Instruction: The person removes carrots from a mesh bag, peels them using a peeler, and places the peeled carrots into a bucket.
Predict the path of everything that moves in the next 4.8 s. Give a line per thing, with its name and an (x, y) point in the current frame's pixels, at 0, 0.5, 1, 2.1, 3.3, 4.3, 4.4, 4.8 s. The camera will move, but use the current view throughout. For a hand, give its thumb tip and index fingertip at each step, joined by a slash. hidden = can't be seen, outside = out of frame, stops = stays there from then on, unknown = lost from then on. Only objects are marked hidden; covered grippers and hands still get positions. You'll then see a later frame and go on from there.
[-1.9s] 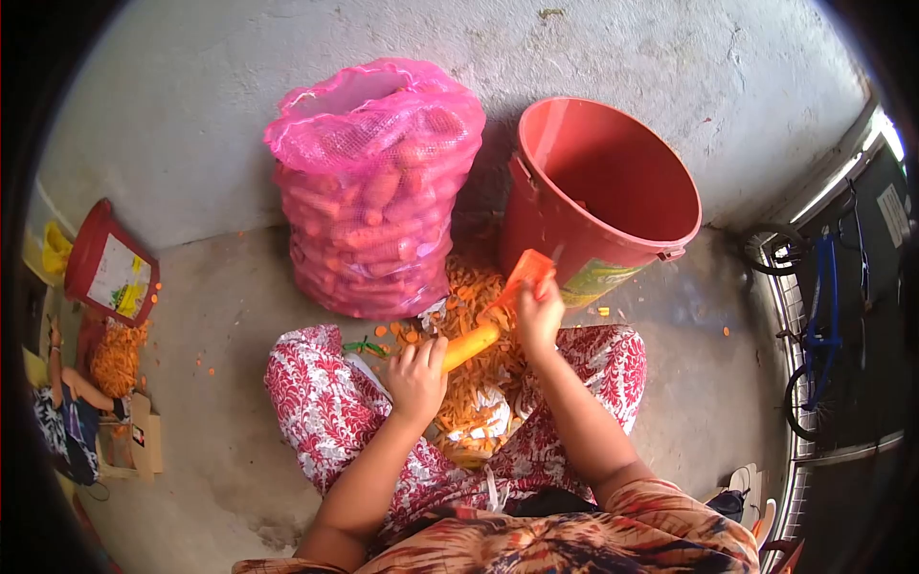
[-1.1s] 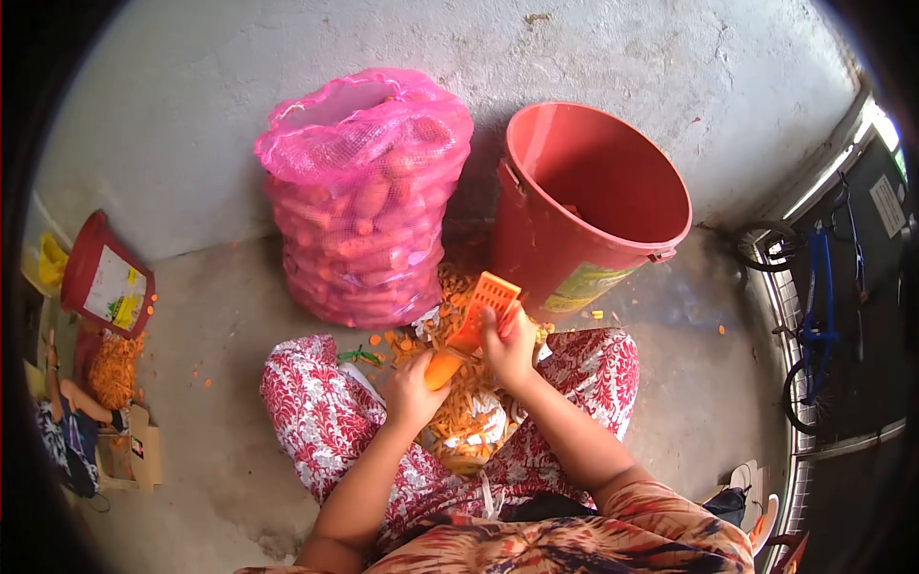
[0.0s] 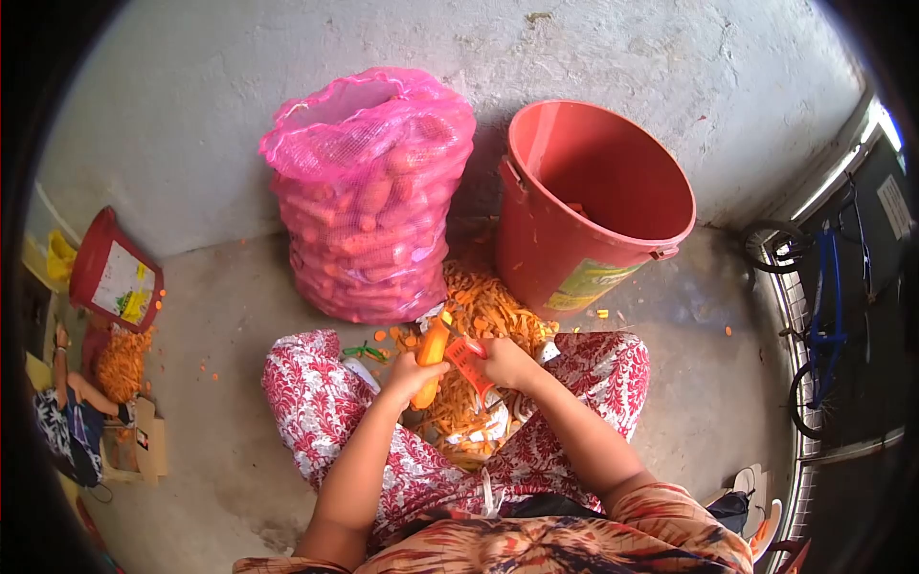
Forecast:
slender carrot: (429, 362) (432, 363) (424, 356) (434, 271) (471, 366) (441, 289) (442, 298) (428, 352)
orange plastic peeler: (470, 366) (469, 365) (473, 387) (466, 311) (494, 356) (472, 332) (467, 340) (469, 385)
small red-handled knife: (468, 342) (470, 341) hidden (480, 294) (495, 342) (476, 311) (474, 319) (476, 366)
left hand: (447, 365)/(440, 362) (450, 371)/(443, 367) (440, 360)/(439, 356) (443, 363)/(444, 348) (493, 364)/(500, 363) (446, 307)/(427, 285) (442, 316)/(430, 284) (426, 371)/(415, 340)
right hand: (477, 362)/(478, 358) (474, 358)/(474, 355) (475, 387)/(477, 385) (467, 325)/(468, 329) (496, 345)/(501, 353) (472, 327)/(472, 328) (469, 335)/(470, 335) (467, 383)/(473, 381)

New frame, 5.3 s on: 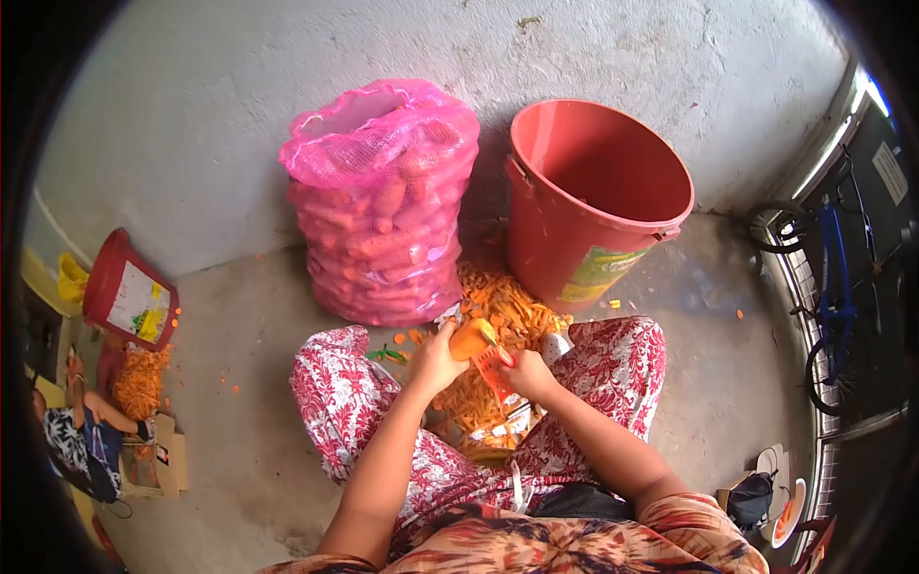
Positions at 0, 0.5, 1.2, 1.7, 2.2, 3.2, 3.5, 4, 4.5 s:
slender carrot: (470, 340) (471, 349) (474, 376) (476, 376) (626, 193) hidden hidden hidden hidden
orange plastic peeler: (495, 373) (495, 378) (508, 393) (495, 410) (490, 400) (479, 371) (471, 350) (475, 335) (472, 340)
left hand: (467, 359)/(456, 331) (468, 370)/(462, 340) (469, 405)/(486, 386) (451, 387)/(451, 373) (500, 137)/(503, 133) (368, 144)/(363, 147) (373, 149)/(367, 158) (365, 151)/(360, 151) (367, 164)/(357, 156)
right hand: (494, 364)/(497, 364) (492, 371)/(500, 371) (492, 377)/(504, 380) (489, 411)/(506, 408) (488, 397)/(498, 396) (475, 369)/(485, 370) (474, 348)/(483, 350) (471, 333)/(485, 339) (476, 337)/(483, 339)

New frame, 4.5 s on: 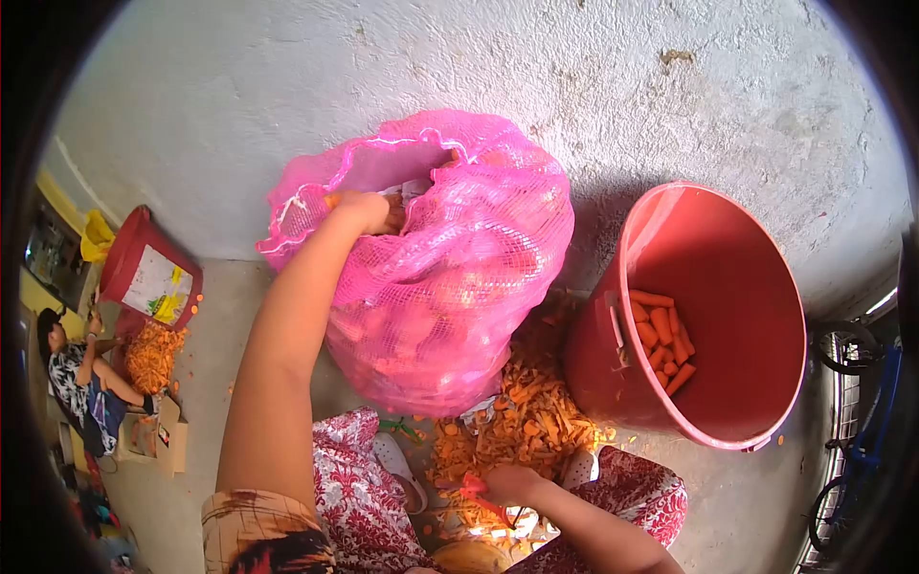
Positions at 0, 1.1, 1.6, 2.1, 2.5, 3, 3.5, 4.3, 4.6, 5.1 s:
thick carrot: hidden (435, 526) (456, 540) outside (470, 563) outside outside outside outside outside
orange plastic peeler: (478, 492) (504, 538) (539, 512) (464, 567) (521, 517) (465, 568) (483, 567) outside (565, 504) (465, 573)
small red-handled knife: hidden hidden (570, 500) outside outside outside outside outside outside outside
left hand: (393, 232)/(384, 212) (403, 502)/(431, 499) (429, 512)/(473, 518) (459, 537)/(488, 543) (460, 534)/(494, 548) (457, 528)/(495, 542) (463, 534)/(497, 546) (467, 546)/(492, 552) (474, 558)/outside (470, 542)/(495, 552)
right hand: (482, 495)/(492, 490) (502, 540)/(509, 534) (542, 505)/(538, 493) (461, 571)/(482, 554) (525, 523)/(543, 529) (466, 572)/(481, 560) (481, 571)/(501, 560) outside/(482, 570) (557, 512)/(580, 502) outside/(485, 565)

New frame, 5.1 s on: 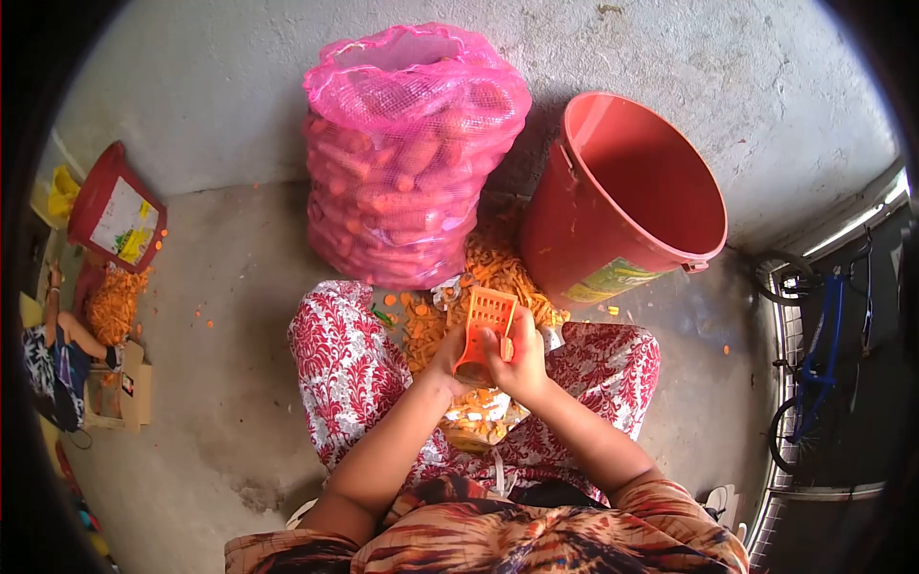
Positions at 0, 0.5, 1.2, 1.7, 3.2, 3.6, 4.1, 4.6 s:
thick carrot: (472, 372) (488, 370) (498, 371) (479, 371) (484, 362) (495, 350) (494, 357) (479, 372)
orange plastic peeler: (485, 327) (570, 251) (601, 251) (491, 320) (513, 294) (571, 259) (586, 257) (493, 328)
small red-handled knife: (507, 347) hidden hidden (515, 338) (537, 314) (596, 270) (560, 306) (518, 346)
left hand: (478, 318)/(503, 323) (479, 334)/(503, 354) (498, 342)/(520, 364) (479, 317)/(504, 325) (475, 315)/(507, 331) (479, 324)/(516, 340) (483, 325)/(517, 341) (480, 315)/(508, 316)
right hand: (485, 333)/(503, 311) (568, 256)/(582, 251) (604, 250)/(620, 250) (490, 326)/(504, 308) (511, 297)/(524, 280) (567, 260)/(576, 251) (585, 257)/(596, 250) (492, 330)/(507, 307)

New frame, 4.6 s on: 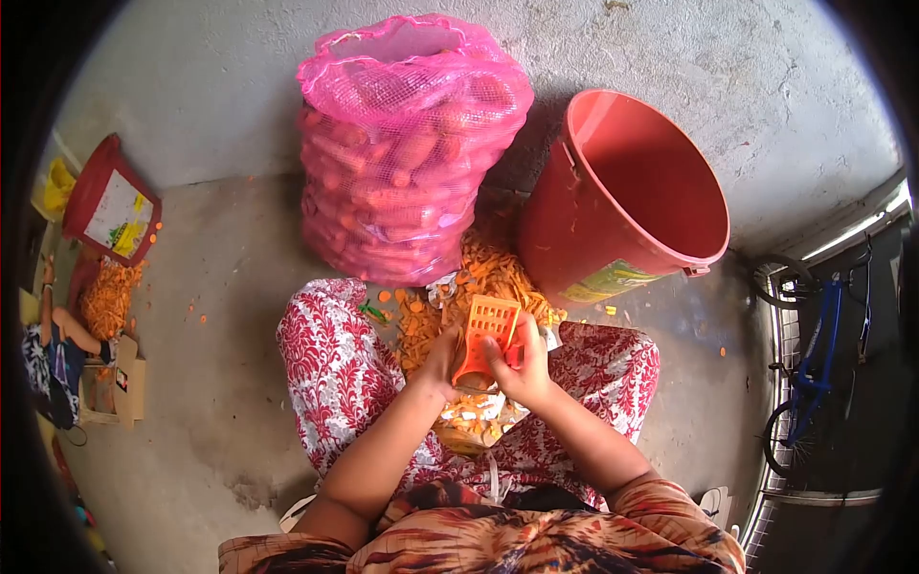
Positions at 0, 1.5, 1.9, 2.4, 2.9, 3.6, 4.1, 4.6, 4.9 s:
thick carrot: (472, 379) (477, 375) (488, 361) (494, 377) (482, 344) (479, 366) (491, 352) (479, 370) (480, 377)
orange plastic peeler: (487, 336) (500, 326) (594, 261) (605, 264) (553, 285) (500, 321) (591, 259) (498, 325) (495, 333)
small red-handled knife: (513, 354) (523, 351) (616, 280) (625, 280) (581, 296) (528, 342) (613, 276) (523, 349) (518, 358)
left hand: (474, 319)/(503, 321) (475, 317)/(504, 322) (476, 327)/(511, 352) (482, 336)/(515, 369) (469, 320)/(490, 324) (472, 316)/(500, 319) (476, 326)/(511, 343) (468, 317)/(498, 323) (472, 324)/(502, 332)
right hand: (486, 338)/(502, 314) (501, 329)/(515, 308) (593, 260)/(605, 254) (610, 261)/(626, 259) (552, 289)/(565, 279) (499, 326)/(517, 306) (591, 258)/(601, 254) (497, 329)/(515, 305) (495, 334)/(513, 308)

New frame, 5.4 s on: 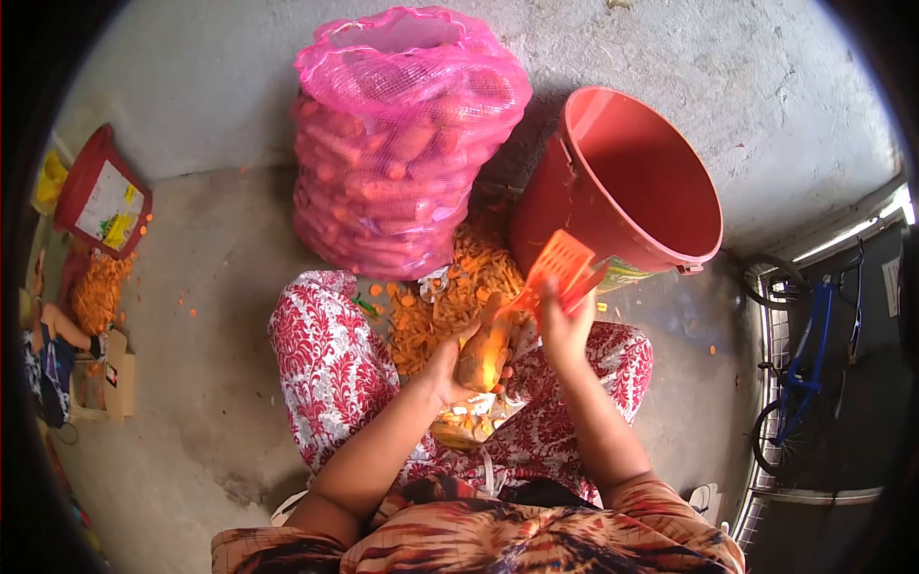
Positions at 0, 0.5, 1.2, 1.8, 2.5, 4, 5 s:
thick carrot: (485, 347) (477, 374) (490, 343) (485, 365) (476, 345) (477, 349) (485, 357)
orange plastic peeler: (550, 274) (489, 330) (567, 273) (530, 291) (508, 319) (506, 298) (550, 269)
small red-handled knife: (582, 288) (516, 351) (598, 288) (555, 314) (540, 347) (535, 310) (569, 285)
left hand: (476, 320)/(504, 338) (476, 325)/(502, 332) (475, 318)/(502, 329) (478, 331)/(505, 341) (470, 307)/(503, 311) (470, 311)/(497, 322) (476, 321)/(507, 343)
right hand: (549, 278)/(561, 268) (488, 334)/(505, 309) (564, 276)/(577, 269) (531, 297)/(548, 280) (503, 324)/(523, 305) (509, 305)/(527, 290) (550, 275)/(563, 266)

